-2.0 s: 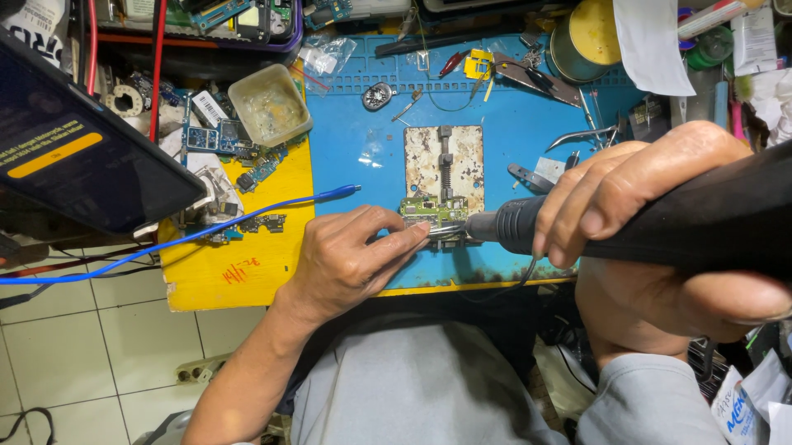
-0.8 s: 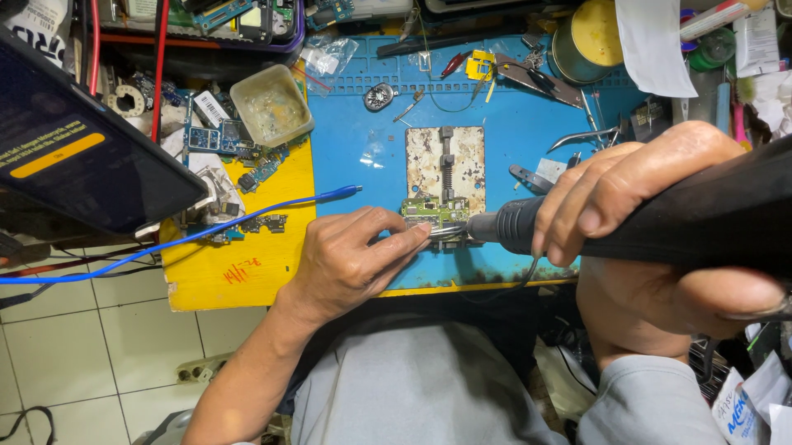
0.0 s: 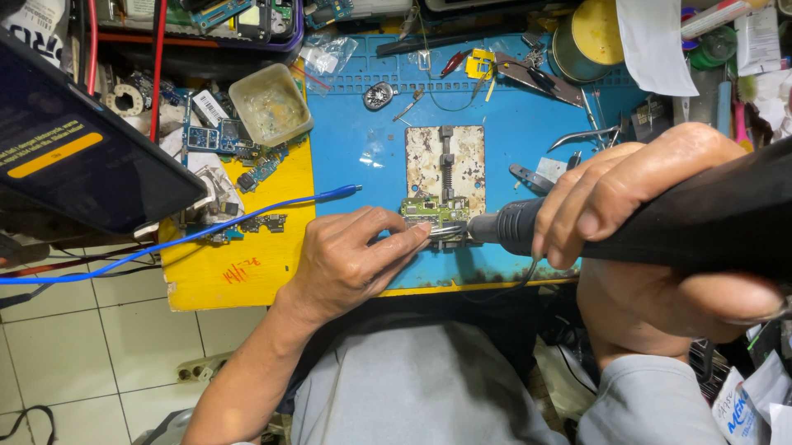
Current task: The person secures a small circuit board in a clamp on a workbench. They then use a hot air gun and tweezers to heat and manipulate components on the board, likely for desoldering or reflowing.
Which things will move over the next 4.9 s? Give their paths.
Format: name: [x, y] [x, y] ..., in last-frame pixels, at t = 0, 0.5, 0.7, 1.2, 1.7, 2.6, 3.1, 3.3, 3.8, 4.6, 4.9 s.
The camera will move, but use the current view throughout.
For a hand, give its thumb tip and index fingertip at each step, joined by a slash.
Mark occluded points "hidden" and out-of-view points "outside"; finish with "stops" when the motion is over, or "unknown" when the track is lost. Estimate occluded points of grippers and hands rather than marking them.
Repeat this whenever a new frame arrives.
black hot air gun: [656, 221] [654, 221] [655, 221] [653, 220] [653, 218] [650, 218] [657, 218] [664, 217] [676, 217] [661, 225] [659, 225]
curved metal tweezers: [427, 232] [427, 232] [428, 232] [428, 233] [428, 232] [428, 231] [428, 231] [426, 232] [320, 208] [232, 171] [255, 149]
left hand: [422, 234]/[423, 230] [421, 235]/[423, 229] [422, 235]/[423, 230] [421, 234]/[421, 232] [421, 234]/[422, 231] [422, 233]/[422, 231] [421, 236]/[425, 229] [422, 241]/[426, 228] [333, 218]/[324, 188] [239, 173]/[237, 156] [249, 154]/[252, 134]
right hand: [746, 318]/[598, 224] [752, 311]/[601, 224] [754, 315]/[599, 224] [747, 310]/[601, 222] [749, 311]/[600, 218] [749, 306]/[600, 219] [756, 298]/[619, 212] [770, 311]/[635, 206] [787, 305]/[611, 217] [791, 293]/[625, 210] [732, 278]/[637, 221]

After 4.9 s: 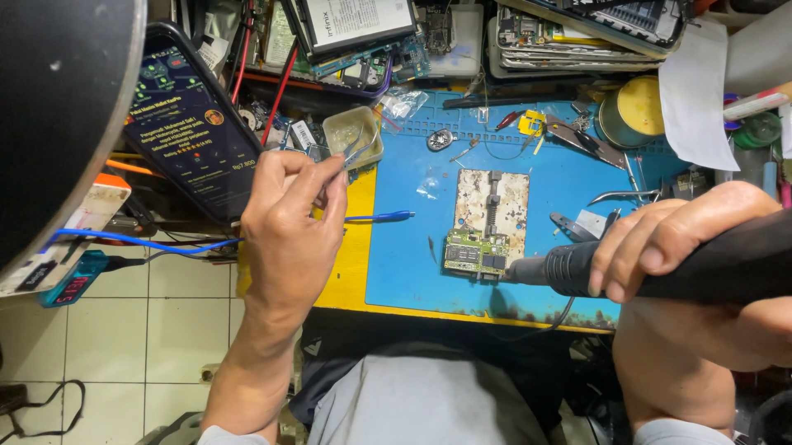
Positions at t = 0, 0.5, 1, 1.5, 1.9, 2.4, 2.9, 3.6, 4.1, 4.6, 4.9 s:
left hand: [333, 171]/[340, 156] [333, 165]/[343, 152] [335, 166]/[339, 157] [346, 166]/[339, 148] [351, 157]/[351, 152] stops
right hand: [730, 306]/[659, 262] [650, 293]/[669, 268] [639, 293]/[666, 265] [646, 295]/[649, 268] [678, 295]/[652, 268] [645, 295]/[652, 267] [699, 296]/[654, 264] [648, 289]/[655, 261] [665, 288]/[655, 261] [645, 288]/[654, 259] [646, 289]/[654, 262]

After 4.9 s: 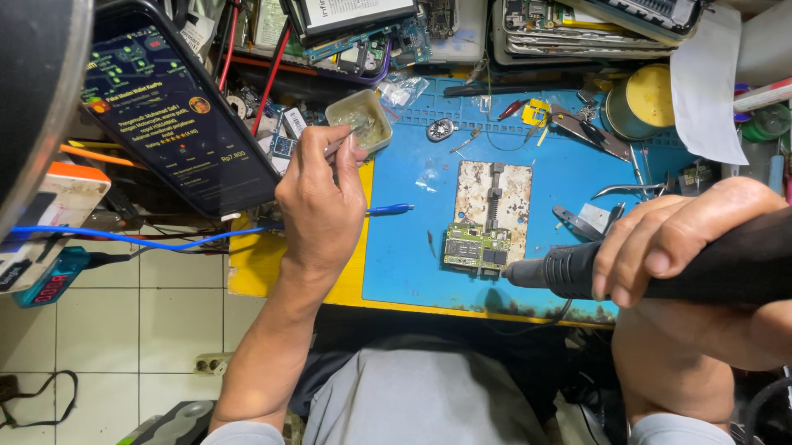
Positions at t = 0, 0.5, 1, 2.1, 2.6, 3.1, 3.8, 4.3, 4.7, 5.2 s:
black hot air gun: [676, 262] [673, 260] [680, 261] [716, 258] [711, 255] [732, 251] [727, 247] [719, 243] stops
curved metal tweezers: [338, 143] [337, 144] [332, 154] [471, 269] [471, 269] [476, 266] stops
left hand: [346, 141]/[347, 136] [344, 143]/[347, 138] [340, 152]/[339, 149] [465, 277]/[472, 265] [465, 277]/[471, 266] [463, 278]/[466, 267] [459, 280]/[469, 269] [463, 280]/[472, 271] stops
right hand: [658, 291]/[667, 262] [643, 291]/[665, 257] [660, 286]/[679, 257] outside/[677, 258] outside/[676, 253] outside/[678, 251] outside/[681, 243] outside/[677, 242] outside/[669, 234] outside/[674, 238]

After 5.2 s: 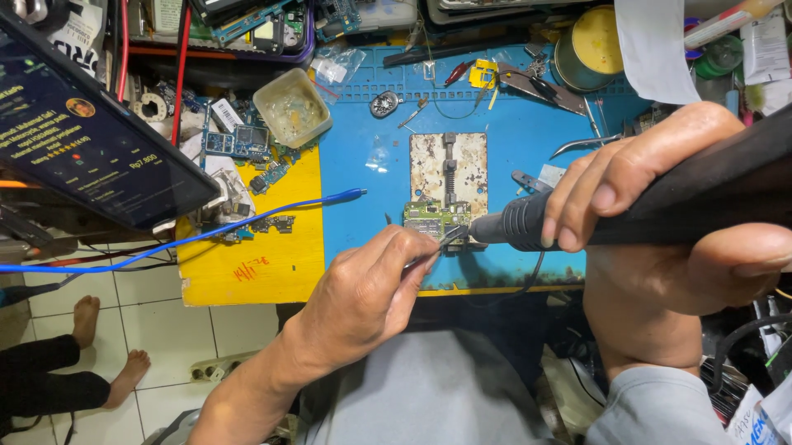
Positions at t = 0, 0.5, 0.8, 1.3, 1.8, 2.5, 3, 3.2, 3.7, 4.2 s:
right hand: [753, 246]/[618, 194] [746, 245]/[607, 200] [738, 251]/[598, 204] [751, 250]/[611, 197] [731, 260]/[596, 208] [731, 270]/[596, 210] [746, 274]/[610, 207] [745, 278]/[604, 212] [721, 276]/[591, 217] [723, 272]/[592, 215]

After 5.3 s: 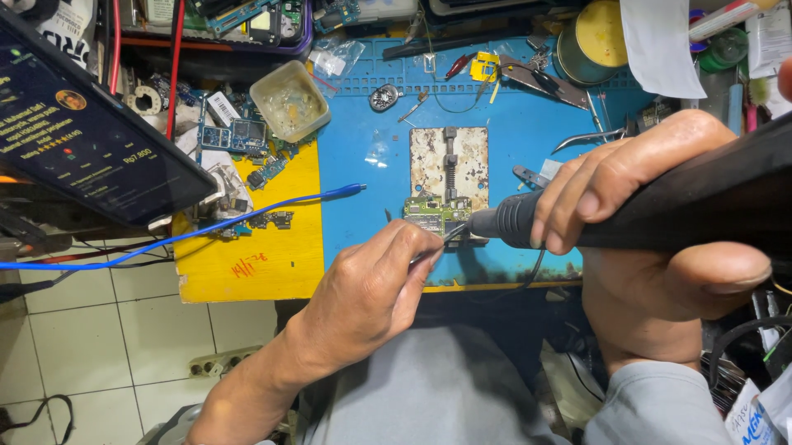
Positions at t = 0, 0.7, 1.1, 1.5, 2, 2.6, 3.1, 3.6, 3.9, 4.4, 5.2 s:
right hand: [723, 272]/[590, 212] [734, 275]/[591, 212] [738, 278]/[595, 214] [732, 273]/[591, 210] [731, 261]/[602, 195] [713, 254]/[596, 172] [728, 280]/[590, 212] [731, 270]/[595, 208] [745, 277]/[600, 213] [729, 261]/[597, 201] [721, 260]/[594, 204]

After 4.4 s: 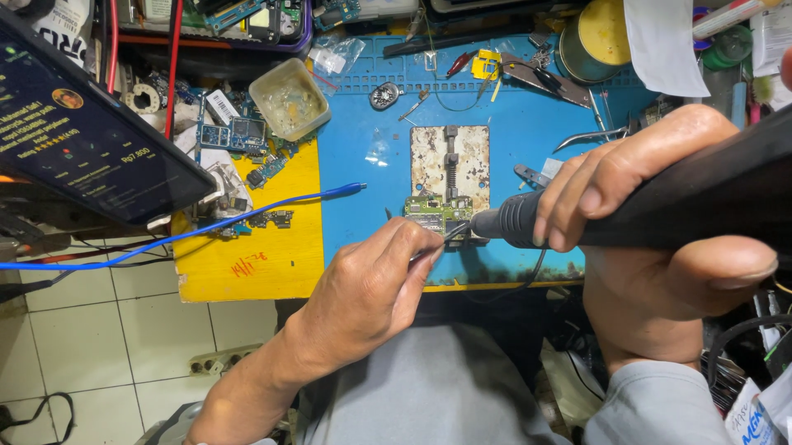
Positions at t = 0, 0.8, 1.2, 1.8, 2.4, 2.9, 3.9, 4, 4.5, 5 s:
black hot air gun: [651, 200] [649, 199] [650, 207] [647, 202] [648, 201] [650, 206] [666, 206] [661, 211] [663, 202] [669, 204]
curved metal tweezers: [438, 242] [438, 242] [438, 241] [437, 242] [437, 242] [437, 242] [385, 221] [372, 216] [398, 234] [356, 229]
left hand: [432, 253]/[434, 248] [431, 253]/[435, 248] [431, 253]/[434, 248] [430, 252]/[433, 248] [430, 253]/[434, 247] [431, 253]/[435, 248] [387, 232]/[386, 211] [375, 224]/[372, 206] [403, 242]/[398, 236] [326, 231]/[346, 193]
right hand: [738, 267]/[600, 202] [729, 265]/[597, 205] [745, 284]/[601, 215] [731, 274]/[596, 207] [736, 269]/[599, 208] [735, 278]/[602, 211] [766, 252]/[645, 198] [760, 263]/[629, 200] [767, 245]/[646, 186] [774, 247]/[632, 196]

